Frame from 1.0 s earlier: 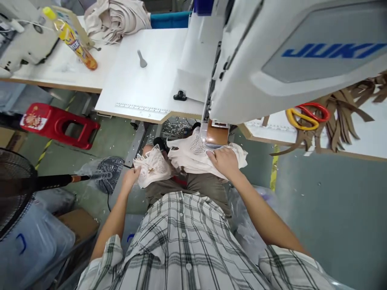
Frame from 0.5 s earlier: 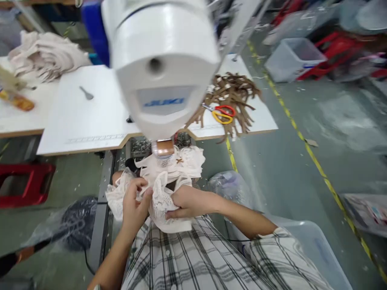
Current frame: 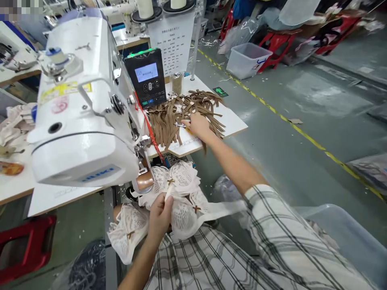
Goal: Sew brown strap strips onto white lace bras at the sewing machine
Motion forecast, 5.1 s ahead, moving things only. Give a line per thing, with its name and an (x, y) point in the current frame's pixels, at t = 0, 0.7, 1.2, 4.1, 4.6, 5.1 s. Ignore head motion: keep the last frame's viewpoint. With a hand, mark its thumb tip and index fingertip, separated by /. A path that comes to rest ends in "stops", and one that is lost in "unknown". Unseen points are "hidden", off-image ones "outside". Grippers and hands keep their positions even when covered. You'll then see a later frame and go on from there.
white lace bra: (184, 208) (161, 216) (172, 228) (148, 209) (147, 209) (151, 206)
brown strap strip: (186, 123) (177, 191) (176, 196) hidden hidden hidden
left hand: (170, 195)/(173, 202) (151, 207)/(155, 196) (174, 218)/(181, 230) (139, 185)/(146, 182) stops
right hand: (183, 122)/(189, 124) (183, 169)/(186, 182) (185, 148)/(174, 153) unknown

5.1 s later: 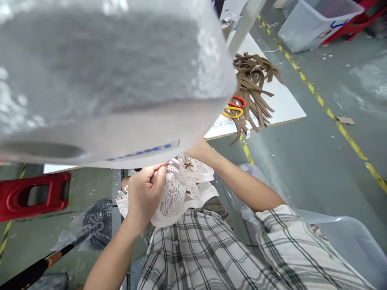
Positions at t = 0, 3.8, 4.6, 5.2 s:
white lace bra: (174, 193) (178, 184) (175, 181) (171, 182)
left hand: (163, 168)/(166, 164) (169, 180)/(163, 165) (151, 170)/(153, 161) (155, 167)/(155, 160)

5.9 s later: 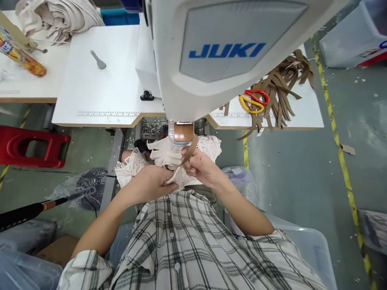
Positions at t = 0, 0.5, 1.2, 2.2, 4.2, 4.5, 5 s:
white lace bra: (178, 177) (162, 181) (173, 198) (165, 186) (195, 186) (207, 187) (190, 193)
brown strap strip: (190, 151) (193, 184) (172, 181) (137, 156) hidden hidden hidden
brown strap strip: hidden hidden hidden hidden (261, 92) (226, 137) (210, 158)
left hand: (174, 182)/(159, 186) (162, 171)/(157, 180) (177, 195)/(168, 205) (130, 159)/(133, 160) (188, 162)/(179, 172) (206, 169)/(202, 166) (196, 174)/(181, 184)
right hand: (189, 160)/(185, 158) (176, 202)/(176, 207) (178, 191)/(172, 189) (186, 172)/(183, 177) (269, 67)/(264, 83) (223, 136)/(215, 143) (236, 124)/(236, 128)

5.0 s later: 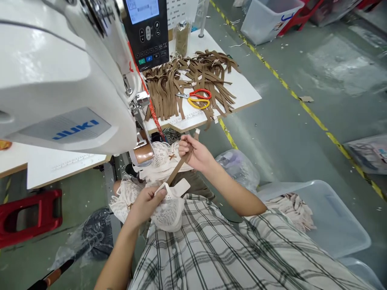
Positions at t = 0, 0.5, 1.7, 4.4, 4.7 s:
white lace bra: (169, 208) (164, 201) (150, 183) (153, 175) (155, 175)
brown strap strip: (178, 168) (165, 161) hidden hidden hidden
left hand: (168, 188)/(161, 202) (159, 179)/(155, 194) (141, 169)/(146, 161) (139, 160)/(145, 155) (138, 162)/(144, 157)
right hand: (186, 131)/(185, 136) (161, 167)/(158, 170) (142, 140)/(146, 138) unknown

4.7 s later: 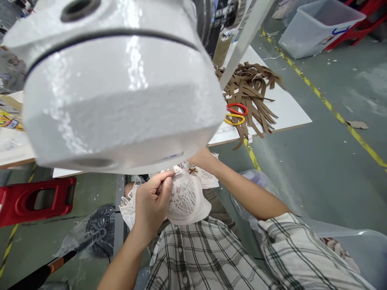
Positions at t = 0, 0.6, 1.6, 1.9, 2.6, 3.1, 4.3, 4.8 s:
white lace bra: (186, 197) (184, 196) (197, 213) (202, 218) (197, 218) (193, 219) (191, 222) (194, 229)
brown strap strip: hidden hidden (192, 171) (193, 175) (191, 177) (188, 179) (203, 179) (203, 190)
left hand: (168, 179)/(174, 173) (163, 180)/(167, 173) (190, 192)/(190, 194) (187, 190)/(187, 205) (184, 189)/(187, 209) (189, 195)/(187, 206) (192, 199)/(197, 202) (194, 207)/(194, 210)

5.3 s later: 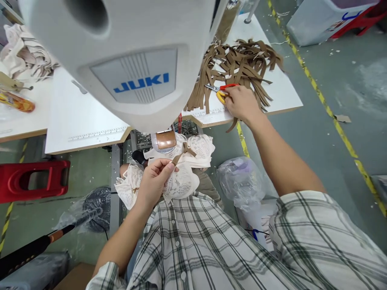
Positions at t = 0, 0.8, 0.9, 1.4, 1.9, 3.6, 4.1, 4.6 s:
white lace bra: (181, 180) (181, 173) (183, 174) (184, 177) (187, 175) hidden (162, 196) (170, 185)
brown strap strip: (183, 151) (179, 150) (181, 150) (183, 151) (186, 154) hidden (171, 159) (178, 160)
red and yellow scissors: (223, 93) (219, 163) (218, 175) (201, 174) (202, 175) (226, 89) stops
thin tool on red cord: (180, 123) (180, 123) (180, 123) (180, 123) (180, 123) hidden (276, 144) hidden
left hand: (174, 163)/(174, 167) (173, 161)/(172, 165) (175, 162)/(174, 164) (177, 164)/(176, 164) (181, 166)/(180, 166) unknown

